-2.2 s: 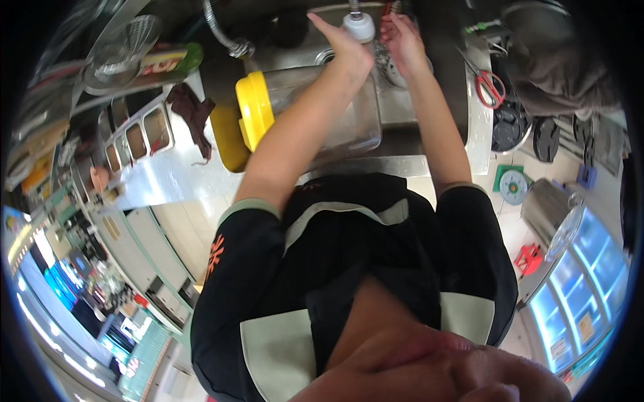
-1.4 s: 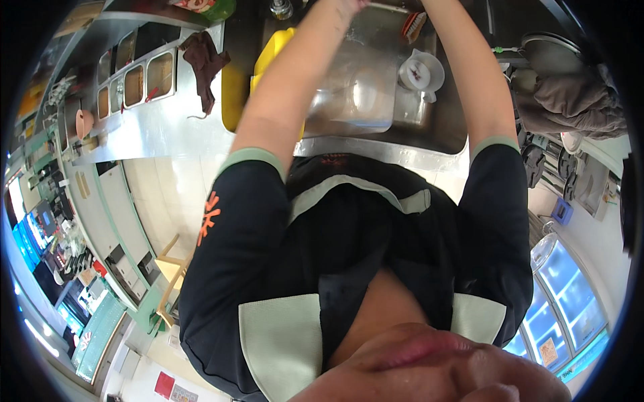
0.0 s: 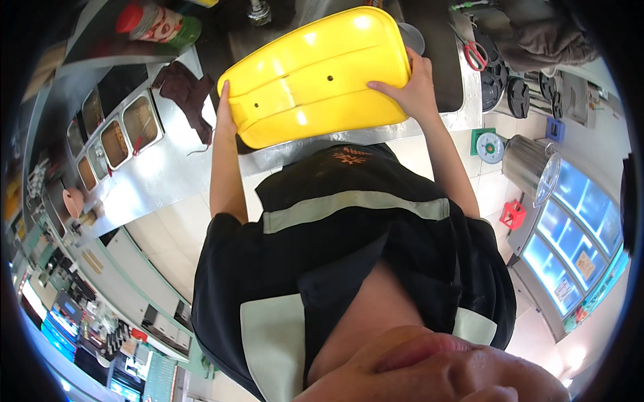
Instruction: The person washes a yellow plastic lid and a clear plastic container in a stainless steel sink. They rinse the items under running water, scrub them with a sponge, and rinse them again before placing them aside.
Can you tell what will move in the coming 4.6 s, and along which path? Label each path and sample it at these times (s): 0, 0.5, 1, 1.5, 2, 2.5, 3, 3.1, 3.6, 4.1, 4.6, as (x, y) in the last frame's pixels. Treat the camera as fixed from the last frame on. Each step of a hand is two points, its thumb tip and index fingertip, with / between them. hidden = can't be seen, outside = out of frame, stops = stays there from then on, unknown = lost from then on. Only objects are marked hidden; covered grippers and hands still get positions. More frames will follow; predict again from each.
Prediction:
yellow plastic lid: (314, 78) (314, 92) (301, 116) outside (261, 342) (198, 60) (284, 108) (311, 113) (328, 70) (365, 30) (388, 30)
clear plastic container: (307, 19) (341, 6) (333, 57) (325, 104) (322, 87) (327, 74) (348, 68) (353, 99) stops
left hand: (227, 83)/(247, 82) (180, 111)/(205, 93) (86, 136)/(120, 94) unknown
right hand: (373, 85)/(407, 50) (415, 67)/(409, 63) (410, 86)/(412, 70) (413, 73)/(414, 71) (401, 63)/(399, 64) (376, 50)/(371, 58) (370, 34)/(387, 28) (382, 14)/(370, 19) (399, 16)/(393, 15) (455, 30)/(452, 24) (466, 68)/(466, 61)

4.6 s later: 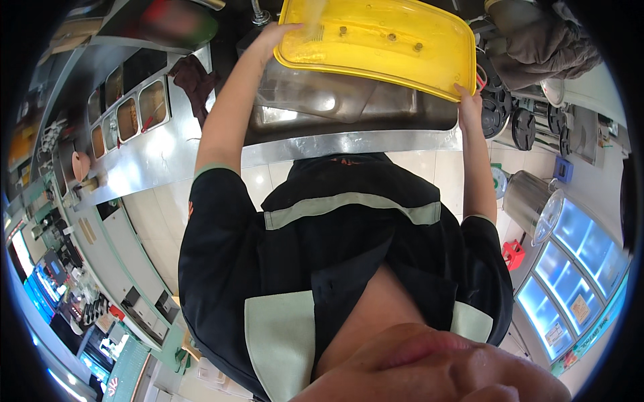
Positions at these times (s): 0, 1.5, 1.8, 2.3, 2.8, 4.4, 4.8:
yellow plastic lid: (377, 42) (361, 56) (328, 53) (269, 75) (227, 102) (190, 156) (181, 163)
left hand: (303, 25)/(304, 27) (282, 23)/(285, 28) (247, 48)/(251, 45) (201, 104)/(198, 88) (199, 130)/(164, 120) (135, 260)/(126, 244) (125, 270)/(95, 246)
right hand: (457, 84)/(459, 78) (444, 91)/(437, 83) (420, 44)/(414, 43) (353, 10)/(344, 15) (296, 6)/(270, 19) outside/(288, 4) (282, 90)/(266, 68)

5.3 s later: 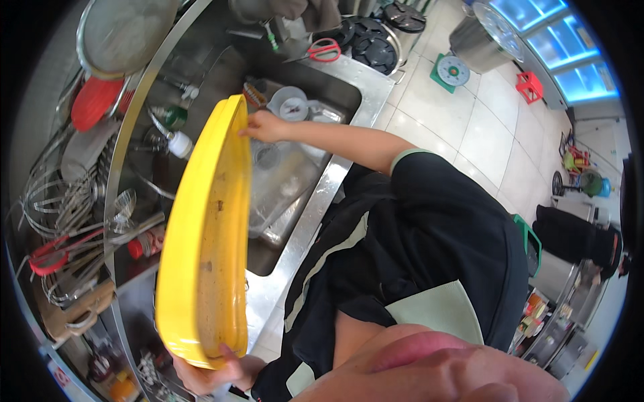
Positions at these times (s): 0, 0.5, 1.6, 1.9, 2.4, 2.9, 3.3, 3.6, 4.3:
yellow plastic lid: (206, 236) (410, 50) (377, 24) (379, 19) stops
clear plastic container: (282, 181) (282, 181) (282, 181) (282, 181) (262, 173) (263, 189) (264, 188) (271, 174) (275, 180)
small metal fitting: hidden hidden hidden hidden hidden hidden (217, 216) (217, 216) (263, 203)
left hand: (218, 340)/(169, 334) (351, 62)/(343, 61) (321, 134)/(321, 145) (316, 154)/(316, 164) (260, 185)/(238, 188) (265, 204)/(258, 199) (287, 216)/(282, 215) (271, 207)/(282, 207) (295, 192)/(296, 200)
right hand: (241, 136)/(241, 128) (456, 25)/(455, 27) (418, 16)/(424, 23) (414, 10)/(422, 13) (350, 82)/(344, 80) (303, 158)/(297, 152) (293, 167)/(291, 161) (285, 194)/(283, 179) (298, 191)/(297, 180)

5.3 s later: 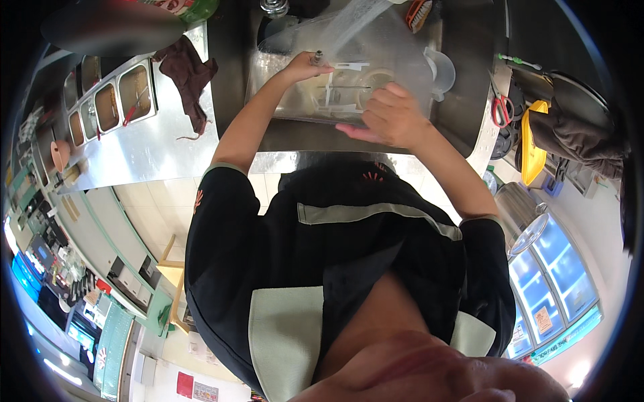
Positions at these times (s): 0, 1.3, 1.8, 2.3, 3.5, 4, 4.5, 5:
clear plastic container: (347, 70) (363, 70) (386, 79) (372, 73) (346, 83) (317, 94) stops
translucent sealing ring: (377, 88) (377, 88) (377, 88) (377, 88) (377, 88) (345, 88) stops
small metal fitting: (318, 58) (261, 88) hidden hidden (293, 89) hidden hidden hidden
left hand: (330, 71)/(326, 70) (287, 91)/(275, 91) (304, 73)/(311, 73) (303, 98)/(299, 97) (384, 104)/(384, 112) (348, 103)/(347, 106) (350, 103)/(353, 106) (352, 107)/(347, 105)
right hand: (347, 122)/(378, 123) (448, 115)/(472, 146) (491, 116)/(507, 153) (467, 110)/(484, 144) (378, 141)/(390, 141) (376, 148)/(380, 140) (378, 152)/(380, 148) (375, 150)/(379, 146)

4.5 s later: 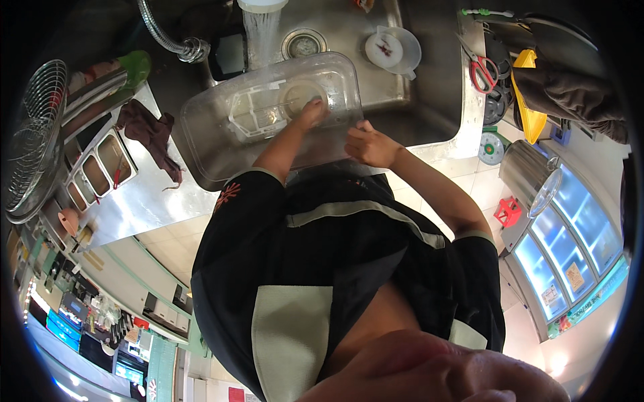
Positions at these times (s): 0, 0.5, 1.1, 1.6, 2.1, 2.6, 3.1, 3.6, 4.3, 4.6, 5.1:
clear plastic container: (272, 119) (272, 117) (280, 107) (284, 124) (284, 124) (284, 124) (284, 124) (284, 124) (284, 124) (284, 124) (308, 113)
translucent sealing ring: (304, 100) (301, 101) (306, 111) (281, 66) (263, 60) (253, 53) (269, 47) (279, 45) (255, 47) (274, 48) (401, 87)
left hand: (324, 103)/(328, 105) (326, 107)/(321, 106) (288, 94)/(296, 97) (250, 23)/(274, 20) (269, 59)/(284, 57) (233, 12)/(252, 10) (277, 61)/(285, 59) (250, 18)/(270, 14) (224, 27)/(244, 23) (269, 32)/(275, 31) (268, 105)/(261, 100)
right hand: (353, 155)/(354, 151) (351, 154)/(353, 149) (350, 142)/(353, 134) (298, 47)/(300, 40) (256, 6)/(244, 20) (284, 64)/(278, 56) (258, 16)/(253, 26) (285, 50)/(288, 38) (270, 63)/(268, 53) (284, 45)/(271, 41) (383, 117)/(390, 108)

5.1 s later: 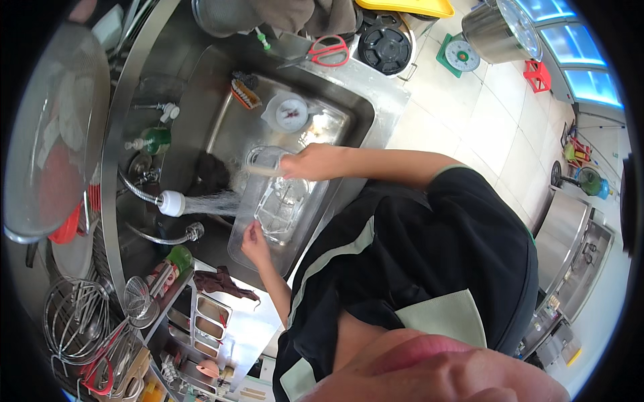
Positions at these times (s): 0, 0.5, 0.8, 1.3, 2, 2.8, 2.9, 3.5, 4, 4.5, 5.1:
clear plastic container: (277, 209) (283, 196) (283, 204) (275, 226) (261, 241) (270, 228) stops
translucent sealing ring: (266, 163) outside outside hidden hidden hidden hidden hidden hidden hidden hidden
white plastic mixing paddle: (277, 213) (277, 213) (277, 213) (277, 213) (259, 213) (229, 212) (224, 208) (211, 184) (235, 208) (233, 205) (218, 187)
left hand: (257, 224)/(254, 223) (293, 210)/(291, 211) (306, 226)/(303, 228) (285, 251)/(283, 254) (289, 248)/(289, 250) (208, 236)/(221, 221) (203, 221)/(214, 208) (219, 188)/(225, 184) (253, 206)/(238, 206) (263, 199)/(239, 202) (247, 185)/(224, 186)
right hand: (290, 178)/(293, 167) (391, 1)/(399, 1) (364, 18)/(364, 9) (309, 194)/(295, 188) (285, 209)/(278, 194) (233, 204)/(230, 194) (234, 193)/(227, 186) (229, 173)/(216, 176) (218, 196)/(219, 191) (203, 197)/(206, 195) (197, 189)/(205, 185)

